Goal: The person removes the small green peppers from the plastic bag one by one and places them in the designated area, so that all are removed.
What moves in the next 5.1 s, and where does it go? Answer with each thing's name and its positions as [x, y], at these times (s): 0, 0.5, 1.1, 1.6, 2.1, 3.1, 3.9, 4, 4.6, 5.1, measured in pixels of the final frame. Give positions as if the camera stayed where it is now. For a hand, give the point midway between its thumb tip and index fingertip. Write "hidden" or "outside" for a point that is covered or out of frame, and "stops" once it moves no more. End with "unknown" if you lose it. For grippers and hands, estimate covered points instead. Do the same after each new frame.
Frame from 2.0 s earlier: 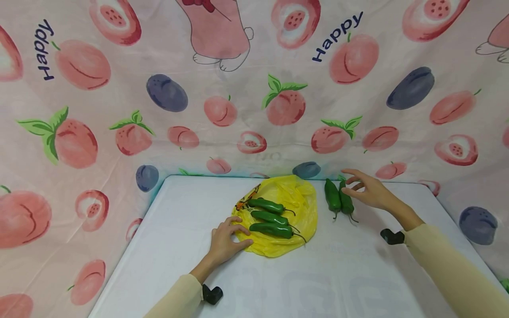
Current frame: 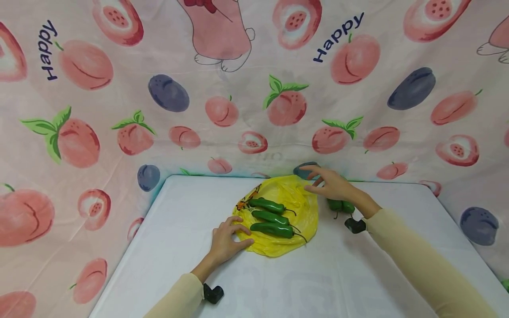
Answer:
right hand: [304, 180] [291, 183] [279, 189] [269, 194] [266, 197] [266, 205] [267, 205] [267, 205] [268, 204] [271, 203]

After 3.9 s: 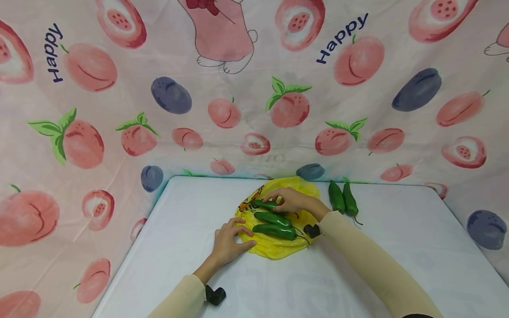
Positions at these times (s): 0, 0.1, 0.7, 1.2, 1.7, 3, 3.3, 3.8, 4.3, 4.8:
small green pepper: [268, 205] [268, 205] [269, 204] [270, 204] [275, 201] [276, 194] [279, 194] [289, 192] [304, 191] [324, 191]
right hand: [269, 206] [269, 206] [270, 205] [273, 205] [276, 201] [277, 193] [279, 193] [290, 190] [305, 189] [323, 188]

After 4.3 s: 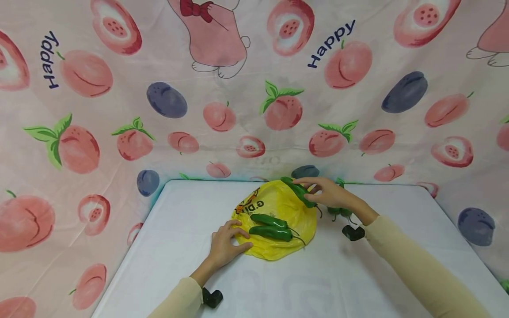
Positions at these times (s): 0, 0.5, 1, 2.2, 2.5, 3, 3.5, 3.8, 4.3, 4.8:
small green pepper: [299, 192] [318, 191] [338, 190] [365, 197] [366, 198] [364, 199] [361, 200] [360, 201] stops
right hand: [300, 190] [318, 189] [339, 189] [366, 193] [367, 194] [365, 194] [362, 194] [360, 196] stops

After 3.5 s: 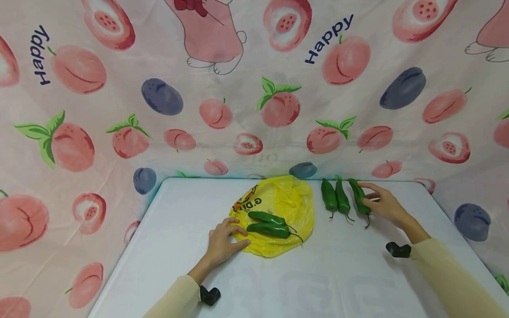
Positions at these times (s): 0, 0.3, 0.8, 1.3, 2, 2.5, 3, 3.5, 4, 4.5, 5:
right hand: [359, 191] [357, 192] [355, 193] [354, 193] [353, 193] [353, 194] [356, 191] [350, 190] [341, 189] [330, 190] [315, 193]

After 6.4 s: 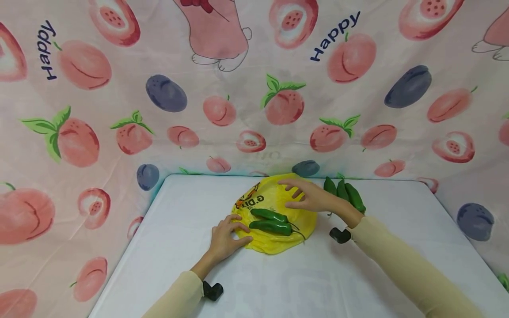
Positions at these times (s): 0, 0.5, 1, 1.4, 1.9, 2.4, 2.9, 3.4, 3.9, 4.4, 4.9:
small green pepper: [269, 215] [269, 215] [269, 215] [269, 214] [269, 214] [269, 213] [270, 211] [273, 203] [274, 199] [271, 195] [268, 200]
right hand: [282, 195] [277, 201] [272, 210] [270, 213] [271, 215] [271, 214] [271, 211] [273, 204] [273, 200] [270, 197] [269, 200]

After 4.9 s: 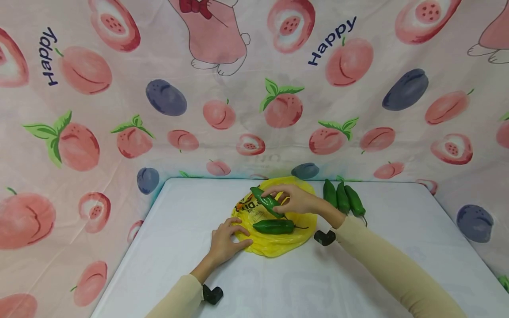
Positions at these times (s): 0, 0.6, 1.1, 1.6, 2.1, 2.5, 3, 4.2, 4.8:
small green pepper: [268, 202] [272, 205] [291, 210] [310, 217] [329, 226] [338, 227] [340, 233] [339, 239] [339, 238]
right hand: [269, 203] [273, 206] [292, 211] [311, 219] [329, 227] [337, 228] [339, 234] [336, 237] [335, 236]

